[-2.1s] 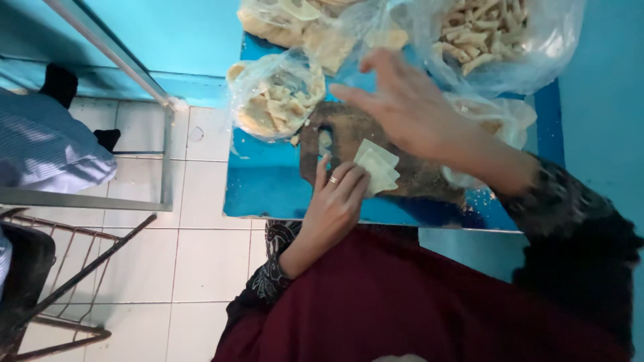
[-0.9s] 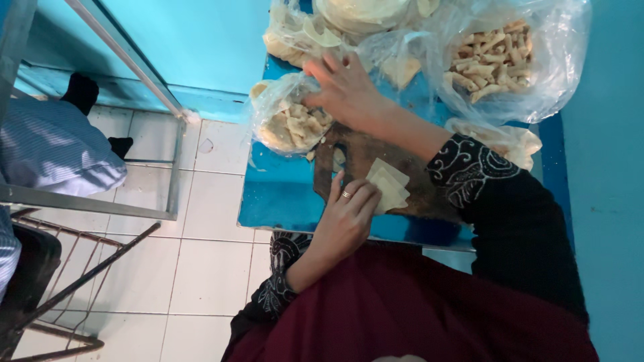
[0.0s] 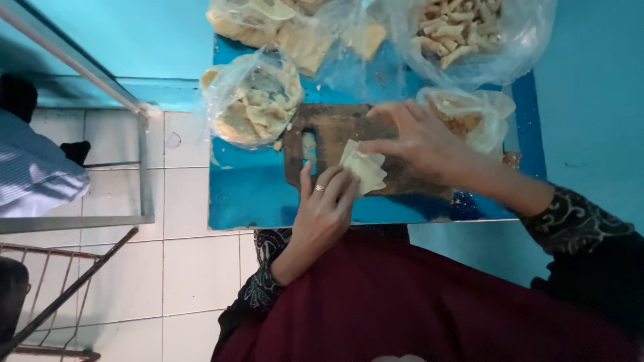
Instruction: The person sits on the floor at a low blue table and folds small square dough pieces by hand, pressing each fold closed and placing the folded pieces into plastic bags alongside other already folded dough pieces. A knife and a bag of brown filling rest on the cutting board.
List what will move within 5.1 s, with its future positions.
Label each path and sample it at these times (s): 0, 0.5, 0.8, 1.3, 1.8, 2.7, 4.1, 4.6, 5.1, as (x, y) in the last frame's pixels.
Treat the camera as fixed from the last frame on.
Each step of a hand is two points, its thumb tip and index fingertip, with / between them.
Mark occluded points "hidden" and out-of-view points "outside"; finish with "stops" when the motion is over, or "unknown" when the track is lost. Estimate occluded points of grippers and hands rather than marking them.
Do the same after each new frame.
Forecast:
left hand: (346, 200)/(351, 180) (348, 201)/(354, 181) (350, 201)/(357, 180) (355, 199)/(360, 180) (360, 201)/(364, 182) (358, 199)/(363, 180) (332, 207)/(344, 182) (305, 203)/(305, 187) (328, 208)/(319, 197)
right hand: (397, 157)/(362, 152) (388, 167)/(353, 160) (394, 113)/(342, 128) (318, 84)/(266, 75) (335, 99)/(318, 99) (319, 97)/(296, 95) (471, 122)/(455, 92) (459, 153)/(456, 122) (437, 149)/(452, 129)

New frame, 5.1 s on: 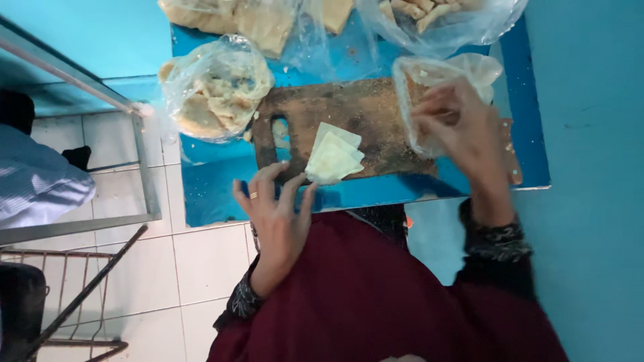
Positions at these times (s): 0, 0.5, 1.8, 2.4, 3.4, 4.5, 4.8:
left hand: (313, 187)/(303, 178) (318, 185)/(313, 181) (320, 177)/(315, 170) (332, 171)/(330, 158) (327, 186)/(327, 169) (329, 173)/(326, 162) (328, 165)/(324, 158)
right hand: (416, 118)/(429, 95) (349, 170)/(342, 162) (340, 165)/(342, 152) (360, 165)/(359, 158) (345, 191)/(345, 166) (341, 162)/(339, 154) (338, 158)/(343, 148)

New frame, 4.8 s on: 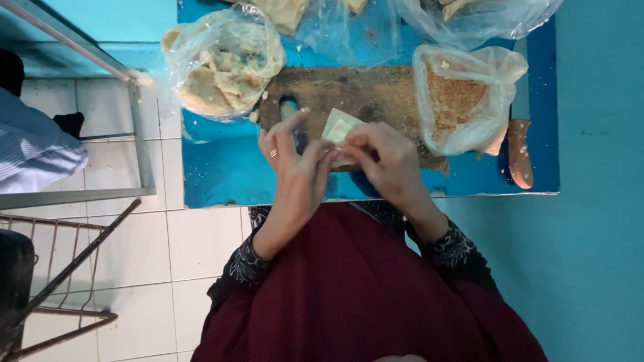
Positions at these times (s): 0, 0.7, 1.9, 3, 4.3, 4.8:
small square dough wrapper: (341, 147) (340, 141) (349, 116) hidden hidden hidden
small square dough wrapper: (342, 130) (342, 130) (342, 130) (342, 130) (342, 130) (351, 141)
left hand: (334, 154)/(330, 145) (332, 150)/(332, 141) (336, 150)/(326, 131) (323, 164)/(314, 158) (330, 163)/(324, 159) (337, 157)/(336, 146)
right hand: (345, 147)/(351, 137) (346, 145)/(351, 135) (351, 117)/(359, 103) (450, 105)/(454, 82) (373, 150)/(371, 136) (362, 154)/(374, 129)

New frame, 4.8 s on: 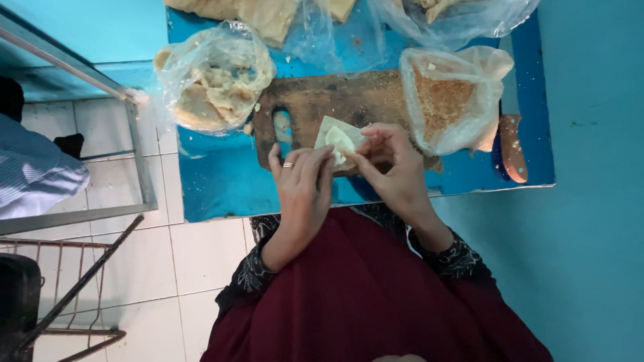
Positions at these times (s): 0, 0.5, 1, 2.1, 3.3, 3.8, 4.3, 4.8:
small square dough wrapper: (340, 147) (338, 147) (336, 150) (335, 144) (328, 123) (335, 115) hidden hidden
left hand: (331, 161)/(329, 150) (332, 164)/(328, 157) (329, 176)/(326, 162) (327, 154)/(323, 146) (316, 139)/(319, 128) (322, 156)/(312, 153) (324, 154)/(322, 150) (314, 149)/(305, 139)
right hand: (356, 156)/(366, 131) (350, 160)/(365, 137) (346, 174)/(348, 155) (336, 151)/(341, 142) (330, 110)/(341, 97) (338, 119)/(337, 98) (499, 19)/(509, 2) (436, 118)/(436, 106)

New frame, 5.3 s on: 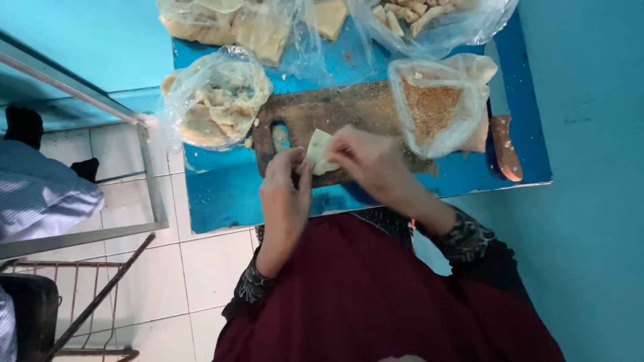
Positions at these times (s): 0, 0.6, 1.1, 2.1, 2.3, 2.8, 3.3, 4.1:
left hand: (310, 164)/(300, 152) (309, 165)/(308, 153) (321, 162)/(317, 154) (319, 170)/(312, 158) (318, 162)/(312, 157) (316, 161)/(311, 155) (316, 170)/(312, 163) (320, 167)/(319, 157)
right hand: (335, 157)/(339, 149) (347, 151)/(348, 131) (347, 153)/(353, 129) (329, 162)/(334, 153) (329, 164)/(335, 153) (329, 155)/(332, 140) (333, 166)/(337, 160) (332, 164)/(336, 154)

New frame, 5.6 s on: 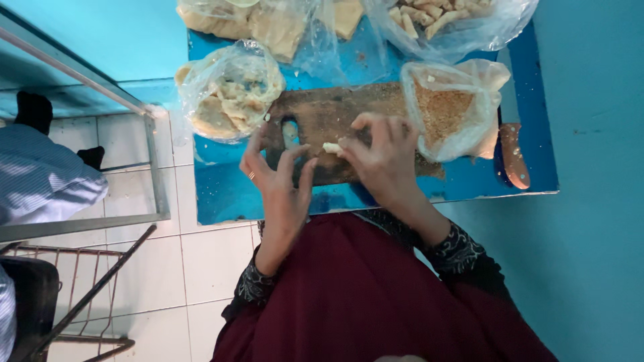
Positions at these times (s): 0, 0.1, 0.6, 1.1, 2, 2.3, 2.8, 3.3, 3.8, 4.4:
small square dough wrapper: (333, 148) (336, 145) (330, 165) (331, 165) (336, 173) (340, 169) (322, 165) (333, 161) hidden hidden
left hand: (314, 161)/(306, 147) (318, 164)/(307, 150) (330, 172)/(328, 164) (332, 173)/(334, 164) (336, 175)/(333, 164) (335, 182)/(336, 164) (318, 164)/(312, 139) (327, 171)/(320, 146) (240, 155)/(224, 141) (245, 148)/(229, 135)
right hand: (341, 154)/(344, 143) (342, 152)/(346, 142) (331, 176)/(350, 166) (340, 174)/(345, 165) (347, 175)/(344, 168) (346, 175)/(348, 165) (356, 170)/(370, 120) (340, 170)/(353, 130) (448, 25)/outside (341, 24)/(342, 17)

